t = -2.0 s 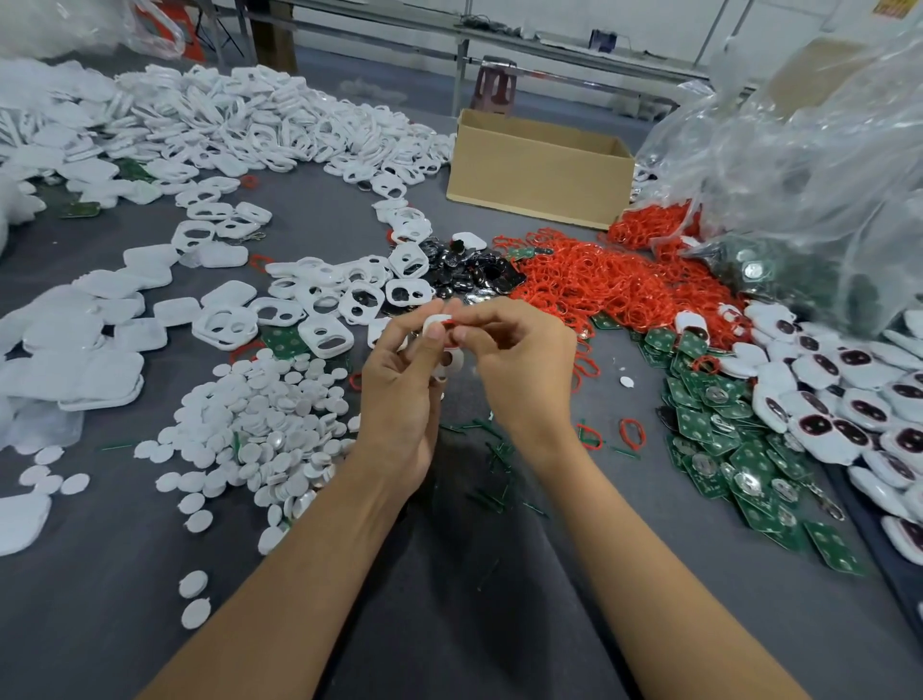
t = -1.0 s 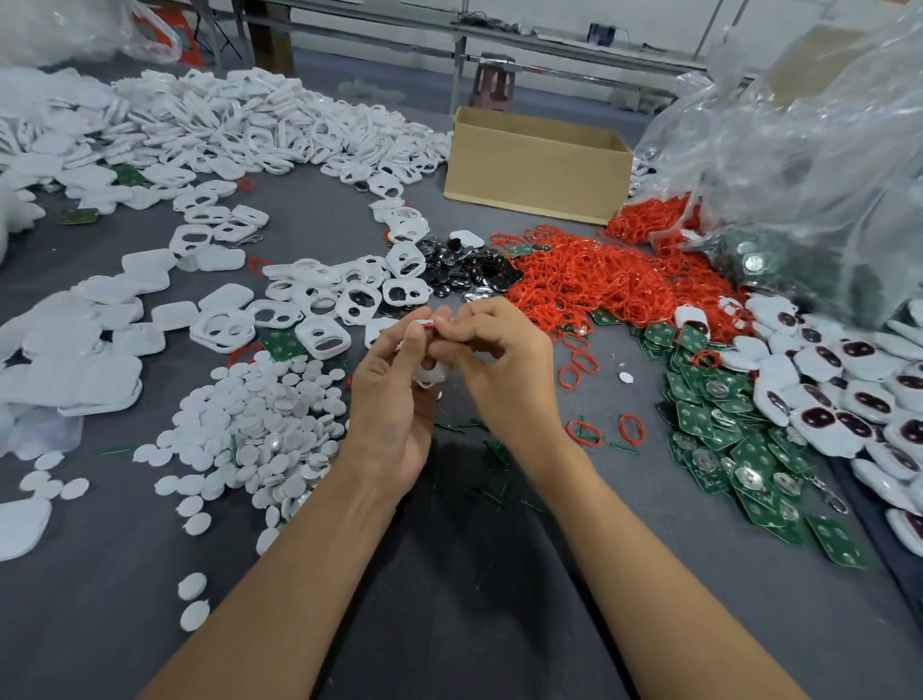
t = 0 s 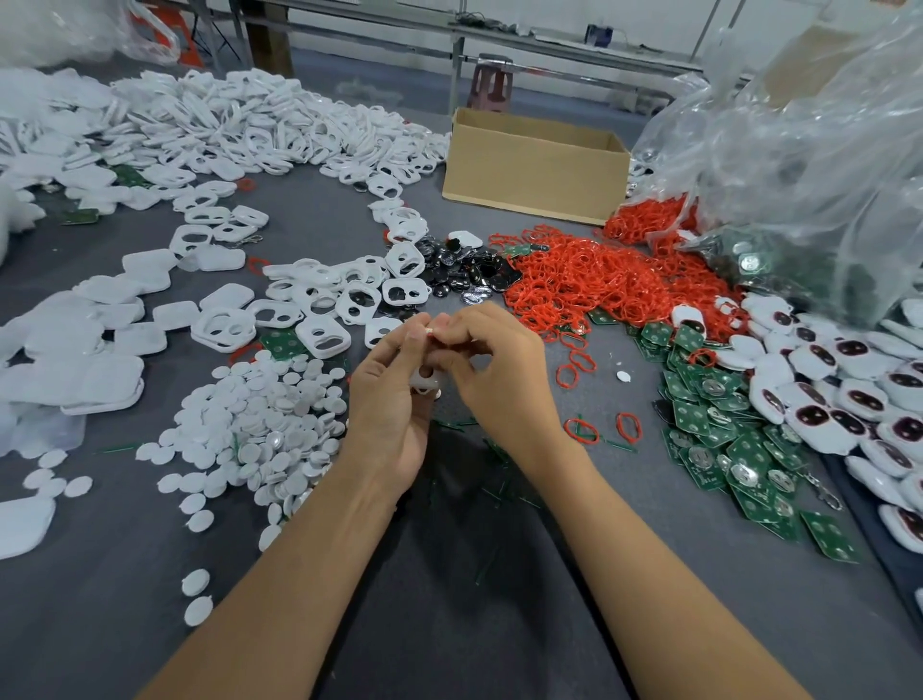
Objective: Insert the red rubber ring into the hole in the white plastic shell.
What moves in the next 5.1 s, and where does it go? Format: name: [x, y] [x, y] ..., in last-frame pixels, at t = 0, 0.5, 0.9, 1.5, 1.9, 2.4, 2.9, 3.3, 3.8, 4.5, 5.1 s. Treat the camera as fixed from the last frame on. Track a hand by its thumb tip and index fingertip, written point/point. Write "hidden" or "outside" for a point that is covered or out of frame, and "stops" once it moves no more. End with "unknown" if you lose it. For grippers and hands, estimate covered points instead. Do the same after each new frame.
white plastic shell: [425, 369] [429, 357] [445, 354] [437, 353] [438, 354] [436, 360] [443, 362] [445, 368] [454, 360] [441, 355] [462, 338]
red rubber ring: [431, 335] [433, 335] [450, 332] [438, 335] [437, 334] [436, 337] [444, 340] [450, 342] [458, 344] [438, 334] [459, 324]
left hand: [423, 327]/[434, 318] [426, 333]/[435, 315] [438, 332]/[447, 310] [422, 328]/[439, 309] [423, 329]/[443, 309] [430, 333]/[438, 313] [437, 334]/[445, 316] [438, 335]/[445, 321] [446, 333]/[465, 324] [447, 336]/[454, 315] [449, 325]/[458, 315]
right hand: [437, 351]/[442, 344] [449, 348]/[449, 345] [465, 334]/[458, 331] [454, 329]/[451, 331] [455, 329]/[448, 330] [454, 344]/[442, 338] [462, 336]/[448, 330] [469, 345]/[455, 343] [459, 344]/[447, 333] [451, 326]/[434, 320] [462, 349]/[454, 296]

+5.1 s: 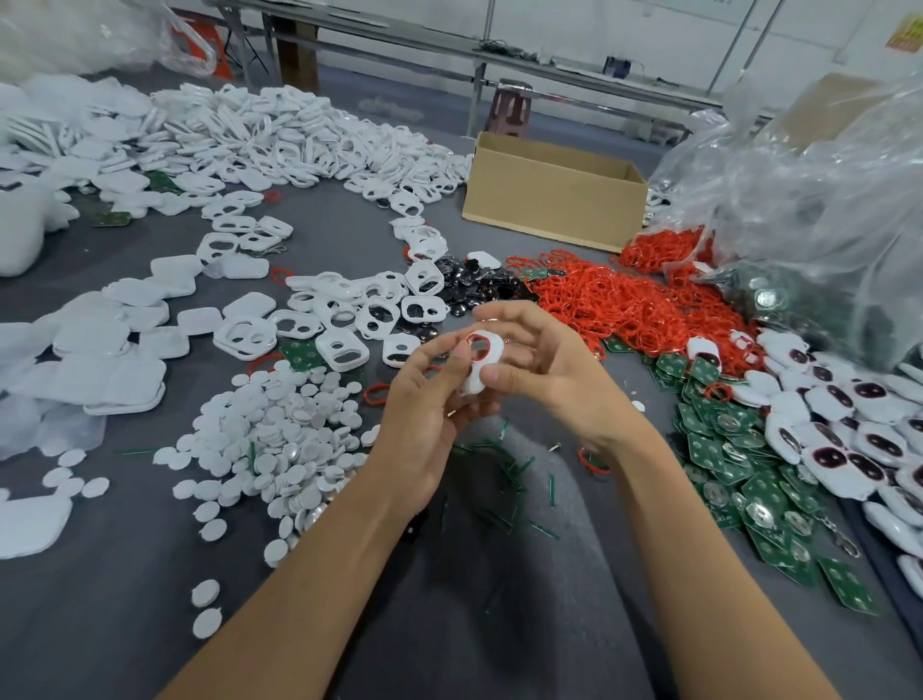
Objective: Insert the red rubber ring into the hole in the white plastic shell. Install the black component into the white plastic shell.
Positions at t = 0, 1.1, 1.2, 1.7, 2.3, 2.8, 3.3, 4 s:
white plastic shell: [482, 361] [395, 365] [401, 370] [438, 364] [448, 370] [467, 380] stops
red rubber ring: [479, 346] [389, 361] [395, 362] [438, 353] [445, 357] hidden hidden hidden
black oval component: hidden hidden [445, 341] [470, 357] [452, 363] [462, 362] [467, 364] [476, 368]
left hand: [470, 347]/[477, 337] [402, 371]/[395, 346] [409, 376]/[402, 349] [445, 366]/[448, 336] [453, 374]/[462, 336] [467, 365]/[482, 345] [465, 353]/[481, 350] [469, 371]/[484, 349]
right hand: [481, 371]/[475, 319] [442, 352]/[441, 347] [460, 348]/[452, 340] [491, 355]/[489, 359] [456, 362]/[464, 353] [467, 363]/[477, 356] [473, 363]/[473, 358] [484, 364]/[481, 366]

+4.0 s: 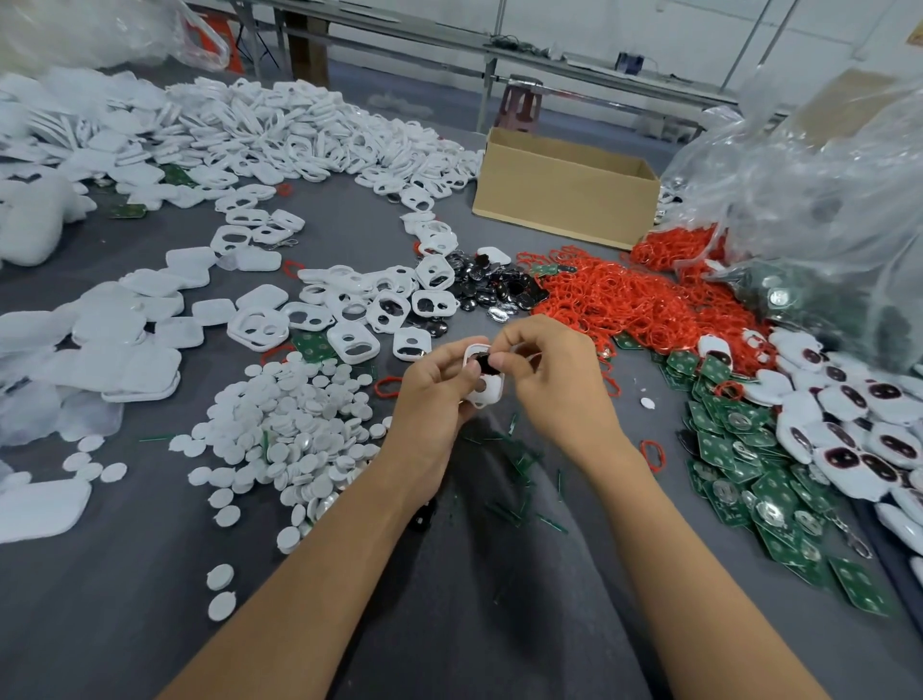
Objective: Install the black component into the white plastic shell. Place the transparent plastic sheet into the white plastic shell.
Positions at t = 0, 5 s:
right hand: [494, 359]/[491, 361] [491, 337]/[488, 321]

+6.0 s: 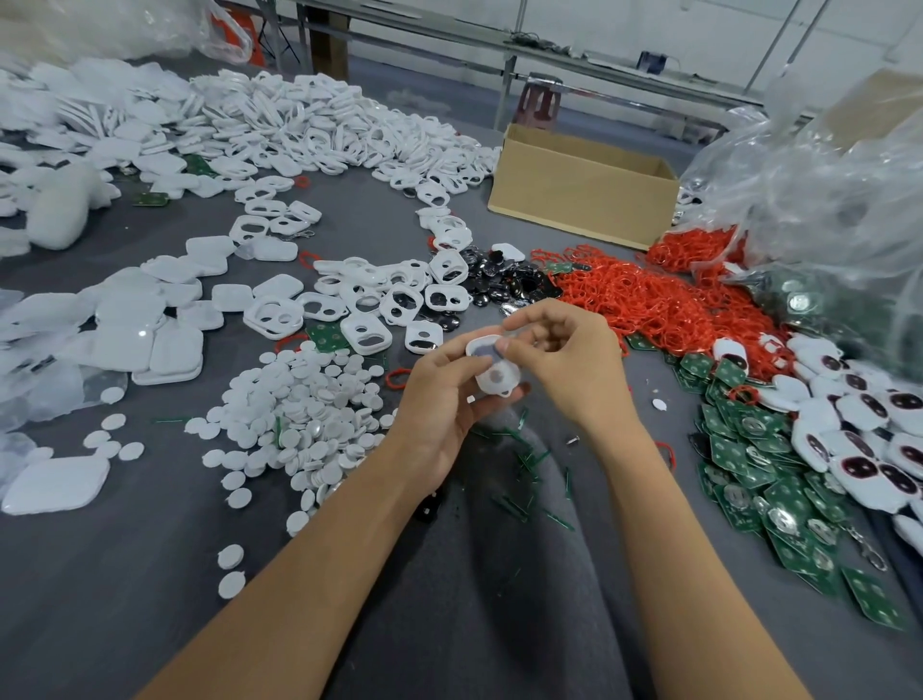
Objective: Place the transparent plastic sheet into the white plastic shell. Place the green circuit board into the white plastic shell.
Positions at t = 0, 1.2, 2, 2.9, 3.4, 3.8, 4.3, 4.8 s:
white plastic shell: [493, 365] [460, 360] [485, 376] [488, 376] [489, 375] [491, 373] [489, 366] [491, 363]
black oval component: [487, 352] [454, 353] [479, 367] [484, 367] [483, 366] [487, 364] [484, 357] [488, 355]
transparent plastic sheet: [495, 364] [460, 360] [485, 374] [488, 375] [487, 374] [491, 371] [489, 365] [491, 361]
green circuit board: hidden hidden hidden hidden [658, 381] [562, 335] [514, 339] [528, 350]
left hand: [504, 362]/[500, 340] [472, 365]/[467, 331] [496, 380]/[498, 352] [498, 383]/[501, 349] [498, 382]/[503, 349] [502, 387]/[502, 346] [502, 391]/[501, 340] [504, 396]/[507, 339]
right hand: [499, 344]/[503, 332] [523, 377]/[459, 331] [698, 424]/[679, 398] [703, 414]/[721, 409] [676, 376]/[676, 365] [572, 337]/[572, 324] [532, 352]/[532, 332] [537, 339]/[533, 323]

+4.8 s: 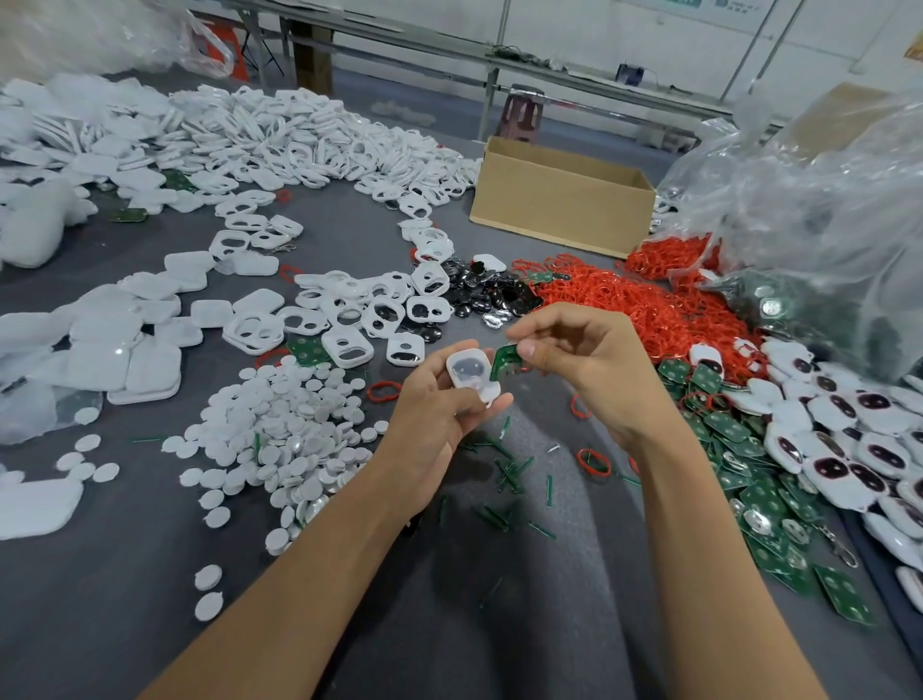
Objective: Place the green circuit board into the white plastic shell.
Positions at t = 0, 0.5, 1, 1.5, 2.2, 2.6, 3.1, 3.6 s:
white plastic shell: [472, 374] [486, 384] [481, 381] [488, 387] [491, 389] [489, 386] [485, 383] [474, 376]
green circuit board: [506, 361] [495, 349] [498, 342] [499, 383] [491, 386] [488, 385] [483, 382] [471, 371]
left hand: [485, 406]/[487, 350] [495, 413]/[503, 364] [487, 412]/[497, 364] [502, 416]/[507, 358] [504, 413]/[512, 362] [505, 405]/[511, 358] [500, 401]/[509, 360] [477, 412]/[495, 357]
right hand: [515, 350]/[509, 334] [519, 352]/[508, 333] [521, 354]/[529, 313] [511, 366]/[513, 349] [496, 366]/[496, 354] [496, 363]/[488, 357] [492, 362]/[480, 353] [476, 356]/[485, 350]

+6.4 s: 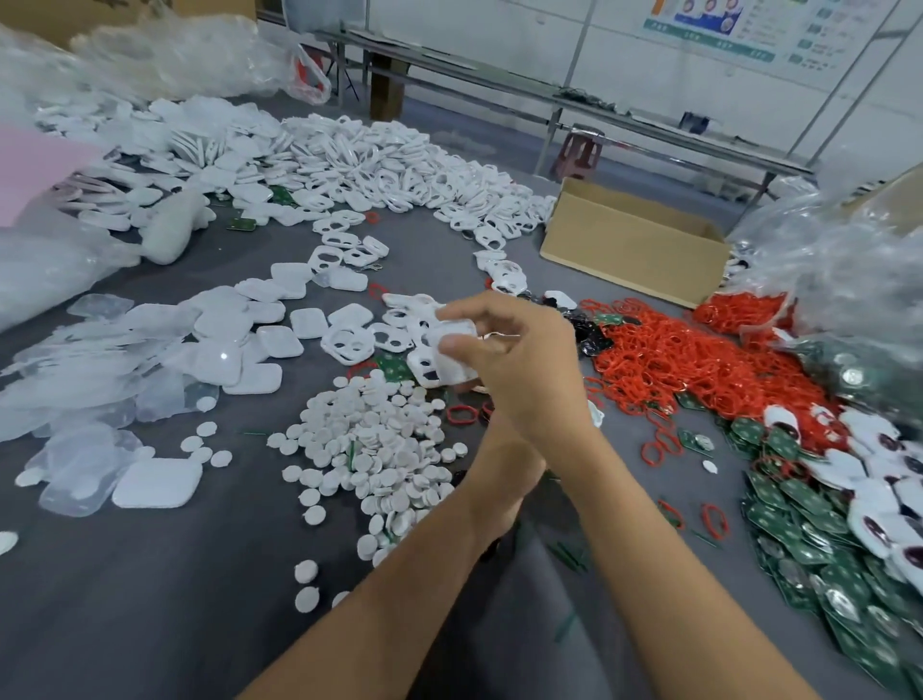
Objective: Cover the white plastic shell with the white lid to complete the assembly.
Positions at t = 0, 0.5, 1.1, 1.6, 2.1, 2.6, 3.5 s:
white plastic shell: hidden hidden [564, 401] [544, 391] [548, 394] [553, 399] [570, 419]
green circuit board: hidden hidden [561, 401] [541, 389] [545, 393] [550, 399] hidden
white plastic lid: [454, 351] [531, 367] [601, 367] [610, 420] [615, 450] [602, 446] [573, 413]
right hand: [439, 339]/[438, 318] [528, 361]/[540, 353] [611, 373]/[609, 350] [599, 436]/[607, 413] [661, 467]/[595, 430] [599, 466]/[598, 439] [573, 432]/[564, 389]

